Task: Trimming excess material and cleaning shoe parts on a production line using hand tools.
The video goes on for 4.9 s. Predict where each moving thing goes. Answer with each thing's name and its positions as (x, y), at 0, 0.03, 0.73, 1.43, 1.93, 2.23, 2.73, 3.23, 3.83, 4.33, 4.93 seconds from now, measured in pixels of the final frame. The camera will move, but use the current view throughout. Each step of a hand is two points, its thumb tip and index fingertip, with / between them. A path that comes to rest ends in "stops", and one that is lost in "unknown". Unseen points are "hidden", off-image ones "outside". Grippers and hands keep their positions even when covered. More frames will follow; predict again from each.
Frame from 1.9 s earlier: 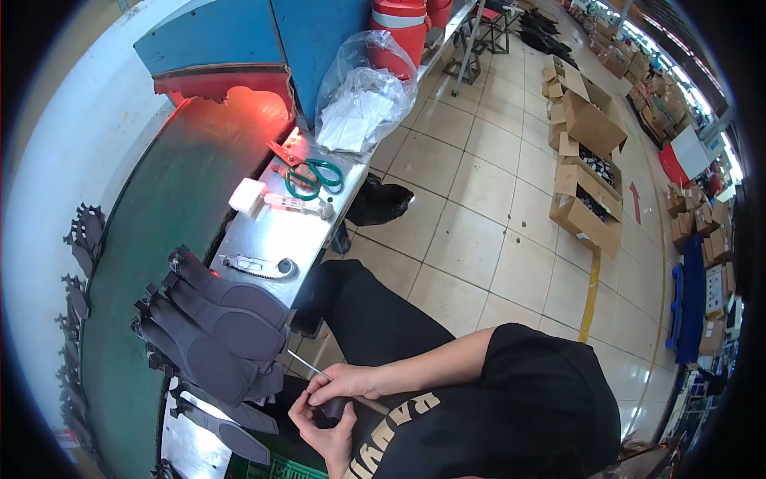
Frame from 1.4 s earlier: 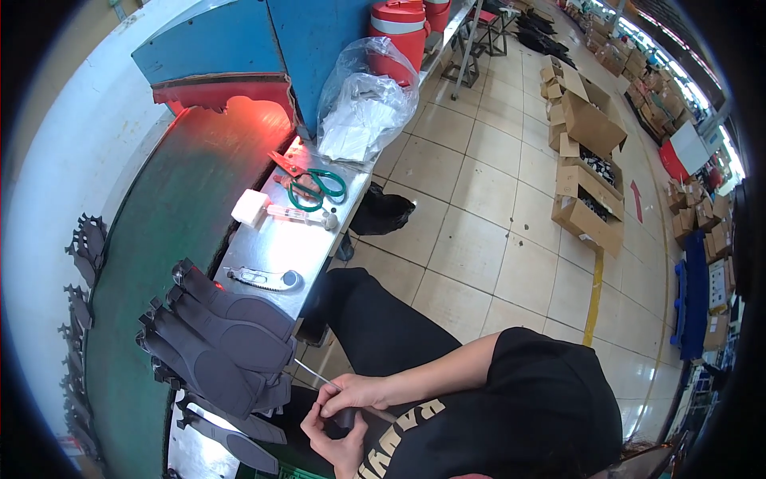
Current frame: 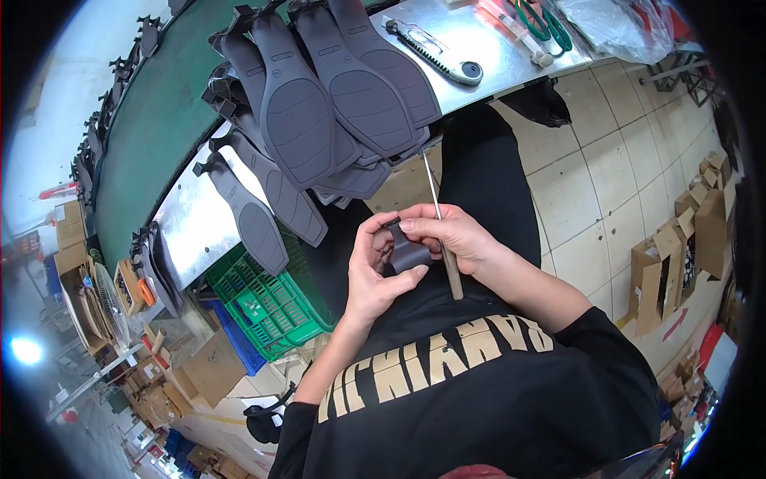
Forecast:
thin metal blade tool with brown handle: (442, 225) (441, 224) (433, 227) (434, 225) (426, 225) (435, 200) (414, 264) (432, 262) (429, 252) (428, 261) (429, 260)
dark gray high-heel shoe sole: (407, 251) (407, 251) (396, 247) (400, 244) (391, 250) (395, 236) (390, 271) (392, 276) (394, 267) (396, 273) (394, 273)
left hand: (423, 269)/(394, 215) (424, 269)/(394, 215) (426, 262)/(394, 211) (426, 257)/(396, 210) (414, 268)/(396, 212) (378, 250)/(376, 200) (397, 274)/(391, 237) (396, 277)/(398, 248) (397, 271)/(390, 227) (408, 265)/(400, 242) (407, 263)/(400, 240)
right hand: (405, 222)/(400, 221) (405, 222)/(399, 221) (397, 225)/(389, 218) (399, 224)/(386, 215) (391, 221)/(381, 221) (427, 215)/(410, 194) (408, 267)/(381, 232) (411, 254)/(387, 241) (429, 259)/(398, 232) stops

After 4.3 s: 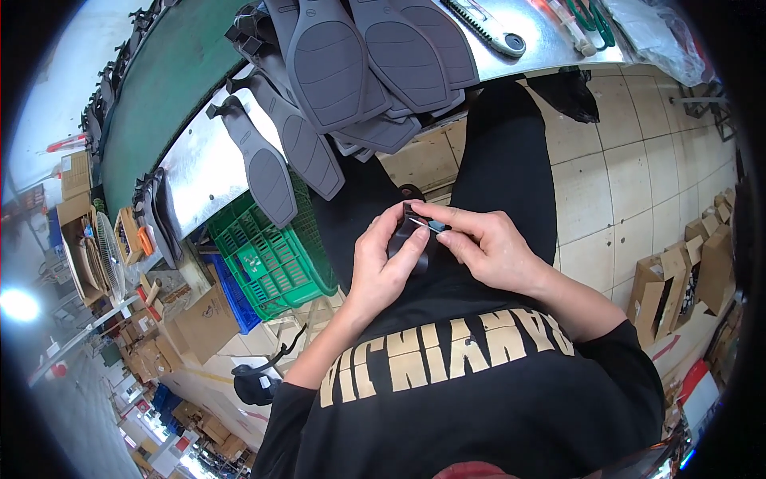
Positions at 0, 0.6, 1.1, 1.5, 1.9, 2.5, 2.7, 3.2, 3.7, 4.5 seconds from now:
thin metal blade tool with brown handle: (445, 231) (446, 230) (446, 244) (450, 241) (460, 236) (506, 193) (510, 191) (504, 198) (488, 209) (462, 222)
dark gray high-heel shoe sole: (407, 242) (405, 242) (402, 250) (407, 250) (405, 236) (160, 273) (167, 224) (169, 216) stops
dark gray high-heel shoe sole: (260, 165) (260, 165) (260, 165) (260, 165) (260, 165) (260, 165) (260, 165) (260, 165) (253, 190) (420, 233)
left hand: (422, 234)/(416, 209) (422, 231)/(417, 206) (424, 240)/(418, 221) (422, 239)/(424, 221) (400, 227)/(411, 217) (120, 250)/(117, 229) (147, 189)/(144, 175) (234, 122)/(211, 106) (221, 187)/(197, 174) (403, 199)/(417, 162)
right hand: (447, 235)/(418, 202) (446, 233)/(419, 202) (447, 246)/(416, 218) (449, 244)/(417, 216) (457, 234)/(433, 201) (482, 178)/(469, 173) (480, 185)/(483, 177) (480, 184)/(477, 177) (466, 200)/(453, 195) (456, 221)/(451, 235)

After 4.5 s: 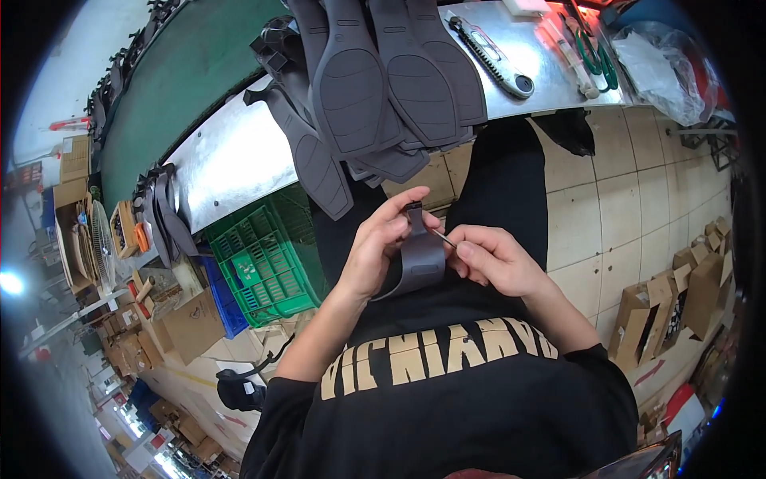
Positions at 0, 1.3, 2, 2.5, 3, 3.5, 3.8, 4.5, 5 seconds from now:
thin metal blade tool with brown handle: (461, 250) (432, 275) (431, 281) (430, 284) (429, 284) (430, 283) (431, 285) (458, 227) (460, 229)
dark gray high-heel shoe sole: (419, 256) (401, 293) (404, 302) (397, 298) (398, 302) (402, 300) (402, 303) (388, 271) (417, 235)
left hand: (408, 226)/(423, 190) (410, 311)/(423, 259) (419, 325)/(411, 294) (403, 309)/(420, 268) (411, 321)/(411, 292) (419, 319)/(411, 289) (417, 325)/(412, 294) (378, 252)/(390, 204) (394, 195)/(408, 168)
right hand: (456, 250)/(450, 262) (429, 280)/(408, 234) (430, 286)/(403, 255) (429, 290)/(402, 247) (429, 287)/(402, 257) (429, 288)/(402, 253) (429, 288)/(403, 258) (434, 252)/(418, 226) (424, 273)/(425, 261)

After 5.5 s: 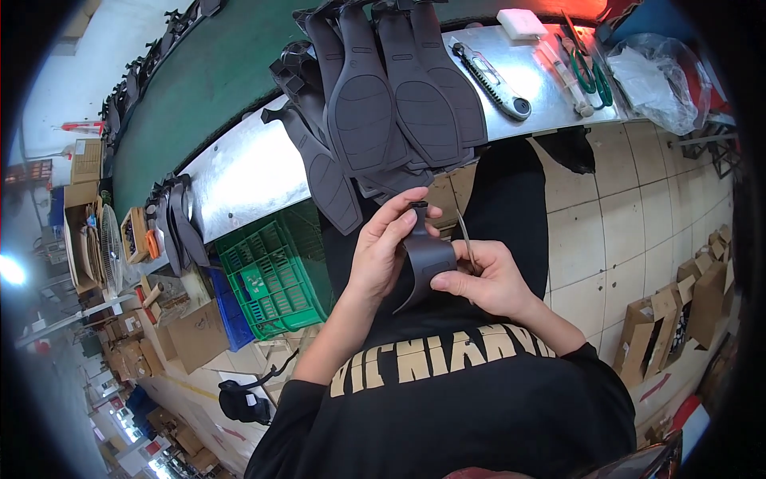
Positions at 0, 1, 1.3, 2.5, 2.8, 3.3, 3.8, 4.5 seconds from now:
thin metal blade tool with brown handle: (469, 249) (460, 261) (457, 260) (474, 227) (467, 238) stops
dark gray high-heel shoe sole: (427, 256) (419, 259) (418, 259) (437, 234) (437, 242) (440, 245) stops
left hand: (411, 214)/(423, 190) (410, 219)/(419, 193) (408, 217)/(419, 195) (453, 267)/(432, 184) (454, 269)/(435, 197) stops
right hand: (437, 283)/(437, 275) (424, 292)/(441, 289) (423, 292)/(437, 289) (442, 211)/(425, 188) (442, 212)/(424, 205) stops

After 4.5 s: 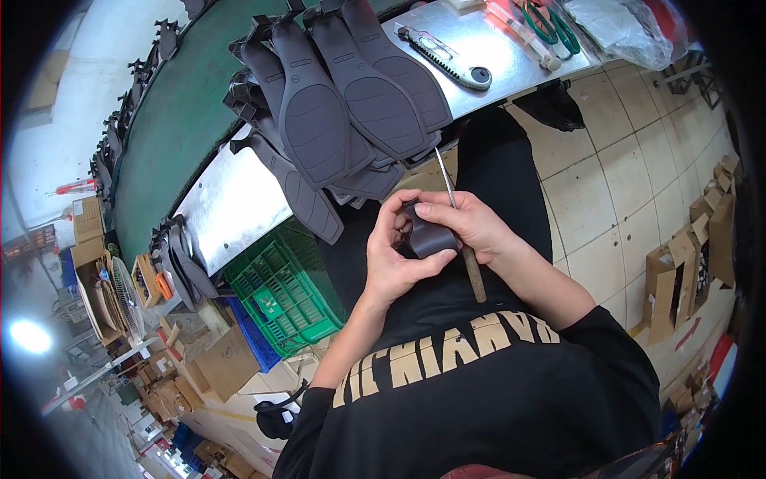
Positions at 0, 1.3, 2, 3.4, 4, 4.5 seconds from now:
thin metal blade tool with brown handle: (460, 224) (458, 231) (458, 234) (459, 234) (440, 208) (442, 270)
dark gray high-heel shoe sole: (429, 236) (430, 241) (433, 243) (433, 248) (384, 246) (412, 257)
left hand: (449, 255)/(415, 191) (446, 255)/(424, 205) (449, 256)/(425, 205) (449, 258)/(426, 211) (416, 262)/(387, 193) (430, 283)/(428, 235)
right hand: (422, 206)/(406, 205) (421, 214)/(407, 217) (422, 217)/(409, 223) (423, 219)/(410, 222) (438, 201)/(418, 179) (440, 278)/(416, 225)

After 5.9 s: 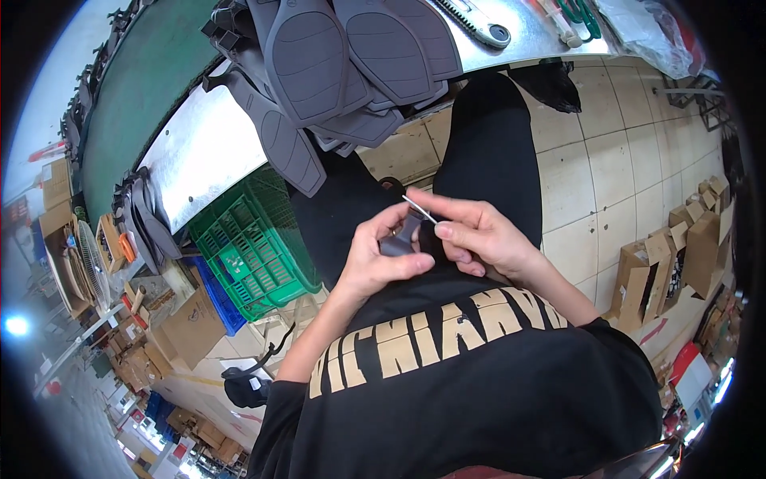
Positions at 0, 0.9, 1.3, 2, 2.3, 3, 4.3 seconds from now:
thin metal blade tool with brown handle: (445, 230) (477, 189) (463, 205) (460, 217) (463, 213) (453, 198) (420, 206)
dark gray high-heel shoe sole: (401, 241) (434, 216) (414, 213) (419, 230) (419, 227) (392, 207) (377, 238)
left hand: (428, 264)/(425, 216) (455, 248)/(436, 169) (428, 235)/(418, 163) (434, 255)/(431, 204) (437, 252)/(429, 209) (398, 222)/(398, 161) (338, 206)/(415, 176)
right hand: (438, 229)/(411, 205) (446, 179)/(428, 166) (458, 206)/(437, 162) (451, 214)/(426, 185) (448, 209)/(424, 178) (443, 194)/(417, 163) (413, 200)/(385, 174)

